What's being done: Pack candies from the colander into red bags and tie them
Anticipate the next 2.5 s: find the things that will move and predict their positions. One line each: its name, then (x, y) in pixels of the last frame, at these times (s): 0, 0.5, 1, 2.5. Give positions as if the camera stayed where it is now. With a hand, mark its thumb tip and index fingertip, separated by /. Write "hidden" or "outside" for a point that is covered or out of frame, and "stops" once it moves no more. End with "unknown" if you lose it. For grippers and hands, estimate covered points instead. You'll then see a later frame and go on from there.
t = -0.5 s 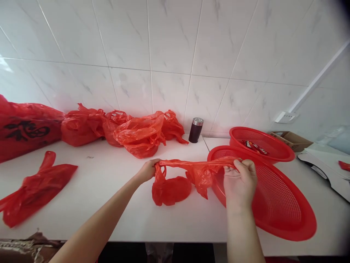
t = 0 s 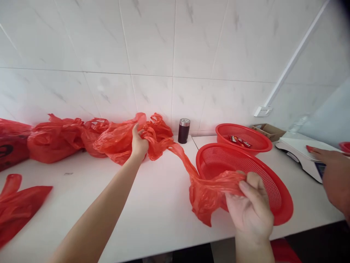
empty red plastic bag: (208, 193) (197, 203) (176, 189) (158, 208)
crumpled red plastic bag: (156, 145) (170, 153) stops
left hand: (149, 141)/(141, 126) (188, 211)/(189, 216) (139, 194)/(141, 184) (130, 198)/(134, 198)
right hand: (242, 183)/(255, 199) (213, 194)/(226, 206) (221, 181)/(233, 192) (166, 211)/(157, 200)

